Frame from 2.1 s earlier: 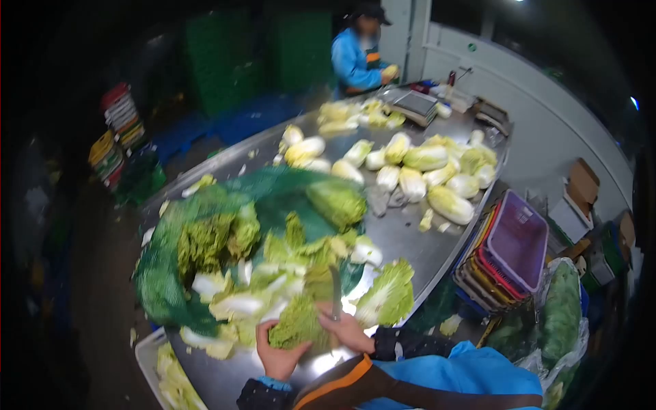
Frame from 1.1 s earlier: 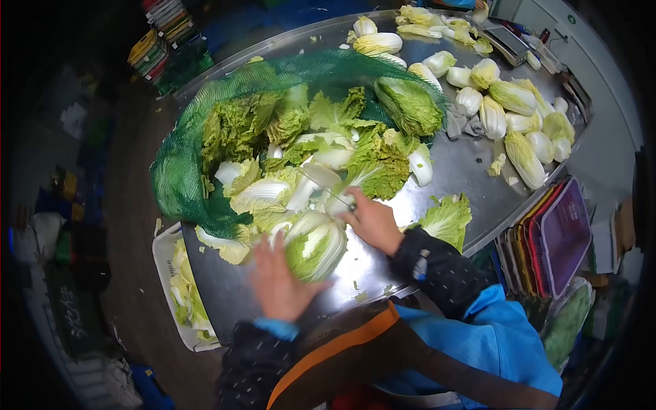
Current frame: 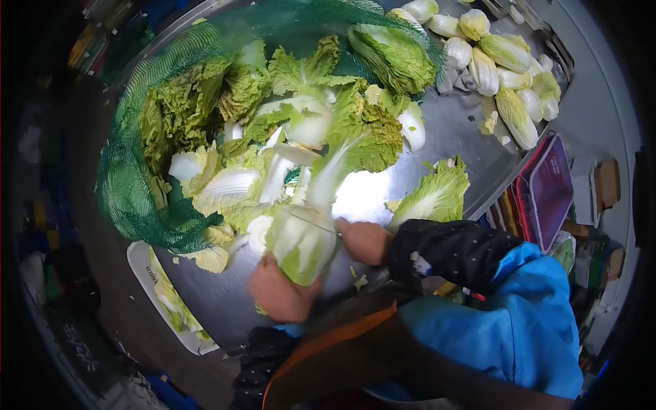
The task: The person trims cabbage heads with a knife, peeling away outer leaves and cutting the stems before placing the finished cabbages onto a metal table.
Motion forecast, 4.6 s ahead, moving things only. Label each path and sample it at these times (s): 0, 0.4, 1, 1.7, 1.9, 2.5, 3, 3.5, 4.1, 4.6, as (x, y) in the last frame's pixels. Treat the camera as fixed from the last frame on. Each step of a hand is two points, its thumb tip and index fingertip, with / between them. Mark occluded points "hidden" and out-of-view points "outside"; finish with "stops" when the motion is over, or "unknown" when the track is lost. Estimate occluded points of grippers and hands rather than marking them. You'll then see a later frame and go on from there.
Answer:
curved knife: (316, 224) (314, 216) (380, 202) (285, 216) (308, 208) (323, 264) (344, 178) (336, 186) (294, 233) (305, 264)
napa cabbage head: (301, 244) (255, 249) (244, 287) (320, 299) (309, 285) (302, 289) (176, 352) (245, 293) (295, 343) (287, 369)
left hand: (315, 275)/(273, 253) (249, 257)/(217, 234) (271, 335)/(240, 272) (283, 285)/(262, 265) (315, 311)/(290, 287) (318, 300)/(262, 264) (199, 402)/(108, 313) (235, 381)/(162, 277) outside/(221, 337) outside/(218, 348)
right hand: (350, 243)/(344, 228) (352, 241)/(351, 231) (368, 270)/(342, 235) (293, 255)/(306, 216) (305, 244)/(320, 210) (321, 308)/(298, 253) (340, 233)/(347, 207) (333, 290)/(274, 223) (335, 302)/(270, 301) (332, 321)/(284, 306)

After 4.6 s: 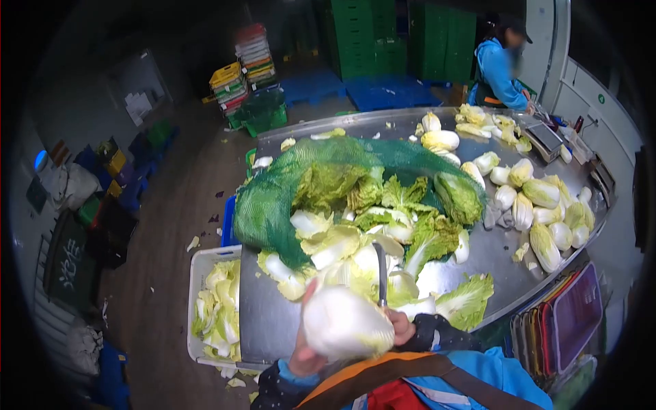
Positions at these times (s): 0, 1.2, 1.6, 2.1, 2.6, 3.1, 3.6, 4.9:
curved knife: (382, 275) (406, 260) (414, 244) (405, 247) (413, 250) (392, 265) (401, 264) (412, 252)
napa cabbage head: (346, 324) (372, 279) (376, 271) (377, 288) (383, 307) (360, 287) (370, 286) (380, 274)
pale cabbage leaf: hidden (324, 315) (271, 304) (276, 305) stops
left hand: (305, 353)/(319, 286) (309, 300)/(305, 285) (254, 301)/(234, 285) (346, 309)/(340, 289) (363, 303)/(356, 271) (331, 271)/(336, 251) (338, 275)/(326, 254) (370, 269)/(364, 247)
right hand: (383, 313)/(353, 305) (391, 278)/(379, 274) (398, 274)/(387, 268) (404, 283)/(379, 277) (418, 313)/(378, 273) (400, 290)/(366, 288) (401, 292)/(374, 288) (405, 293)/(389, 277)

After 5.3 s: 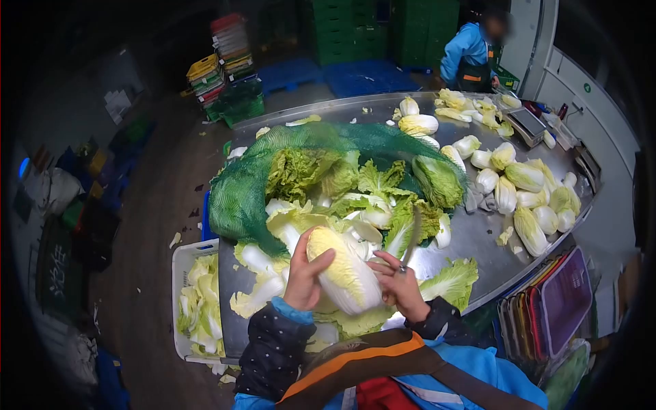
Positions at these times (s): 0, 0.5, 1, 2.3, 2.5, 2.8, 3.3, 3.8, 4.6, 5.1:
curved knife: (412, 241) (388, 253) (384, 261) (393, 248) (422, 222) (474, 251) (528, 161) (406, 156) (433, 146) (473, 248)
napa cabbage head: (343, 271) (359, 277) (357, 291) (352, 265) (366, 290) (421, 289) (502, 157) (466, 146) stops
napa cabbage head: (438, 181) (438, 181) (438, 181) (438, 181) (438, 181) (438, 181) (438, 181) (437, 189) (435, 202) (436, 254)
left hand: (329, 251)/(319, 227) (340, 262)/(332, 236) (341, 280)/(334, 260) (349, 304)/(350, 278) (373, 314)/(373, 277) (416, 255)/(403, 246) (417, 310)/(424, 284) (292, 298)/(304, 281) (410, 196)/(395, 190) (433, 270)/(421, 232)
right hand: (379, 278)/(376, 255) (380, 297)/(364, 284) (370, 311)/(366, 286) (377, 286)/(374, 276) (418, 270)/(406, 243) (466, 276)/(445, 266) (508, 156)/(509, 157) (414, 164)/(414, 154) (439, 163)/(428, 170) (455, 257)/(452, 258)

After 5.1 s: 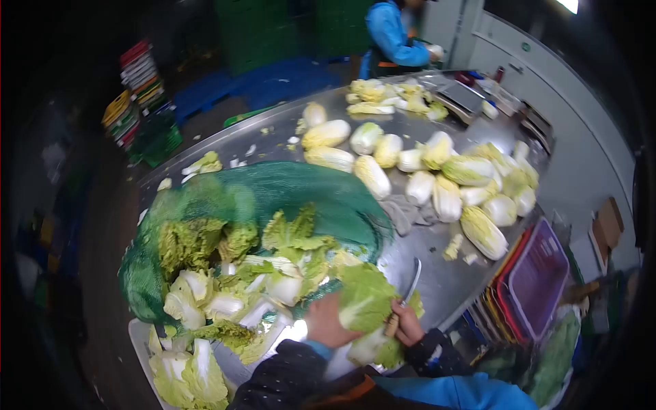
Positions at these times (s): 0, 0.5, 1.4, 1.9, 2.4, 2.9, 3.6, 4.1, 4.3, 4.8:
curved knife: (411, 287) (291, 333) (277, 355) (291, 346) (297, 337) (278, 355) (284, 345) hidden hidden hidden
napa cabbage head: (367, 299) (274, 368) (268, 368) (274, 368) (230, 340) (272, 363) (253, 363) (287, 361) (282, 365) (297, 362)
left hand: (361, 332)/(338, 292) (270, 385)/(236, 358) (277, 393)/(241, 368) (282, 393)/(244, 376) (239, 366)/(216, 338) (284, 393)/(259, 366) (257, 388)/(238, 366) (295, 386)/(257, 354) (285, 386)/(255, 359) (258, 372)/(239, 348)
right hand: (389, 303)/(386, 302) (297, 346)/(296, 331) (306, 374)/(304, 364) (315, 361)/(309, 351) (314, 362)/(312, 352) (309, 368)/(302, 357) (306, 357)/(305, 351) (296, 363)/(287, 346) (301, 354)/(296, 342) (303, 352)/(300, 348)

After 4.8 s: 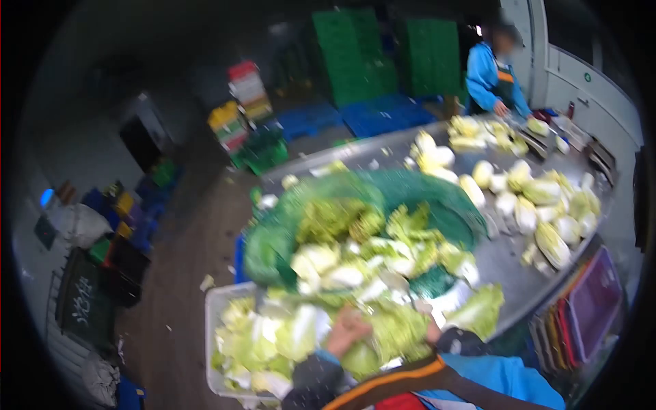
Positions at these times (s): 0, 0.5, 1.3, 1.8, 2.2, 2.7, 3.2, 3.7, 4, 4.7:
curved knife: hidden (440, 283) (405, 294) (387, 285) (393, 284) (413, 306) (399, 302) (385, 307) (395, 298) (406, 266)
napa cabbage head: (393, 333) (383, 327) (394, 342) (385, 318) (391, 334) (392, 329) (396, 335) (370, 347) (374, 347) (355, 303)
left hand: (365, 328)/(348, 310) (375, 317)/(362, 289) (379, 328)/(372, 309) (392, 337)/(363, 310) (393, 332)/(369, 309) (401, 336)/(387, 310) (404, 349)/(386, 318) (372, 361)/(356, 340) (367, 365)/(361, 344) (320, 321)/(337, 308)
right hand: (400, 325)/(396, 323) (418, 319)/(412, 296) (400, 325)/(408, 308) (384, 294)/(393, 292) (382, 294)/(393, 287) (403, 322)/(402, 313) (395, 321)/(402, 309) (400, 326)/(400, 315) (404, 326)/(406, 315) (401, 306)/(383, 302)

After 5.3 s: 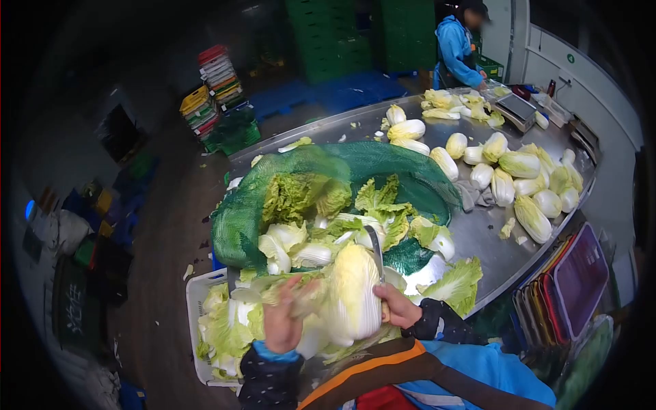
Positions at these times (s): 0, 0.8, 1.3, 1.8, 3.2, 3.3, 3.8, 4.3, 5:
curved knife: (377, 256) (386, 261) (387, 268) (392, 264) (388, 273) (386, 276) (389, 269) (394, 265) (383, 270)
left hand: (285, 291)/(298, 280) (326, 277)/(302, 253) (311, 272)/(309, 261) (343, 270)/(335, 252) (344, 336)/(338, 331) (350, 348)/(340, 344) (344, 307)/(333, 296) (296, 292)/(279, 276) (306, 281)/(302, 268)
right hand: (371, 287)/(356, 285) (381, 296)/(366, 289) (391, 299)/(369, 301) (393, 297)/(370, 294) (378, 307)/(367, 297) (378, 307)/(365, 295) (375, 311)/(368, 297) (377, 316)/(368, 286) (391, 304)/(362, 295)

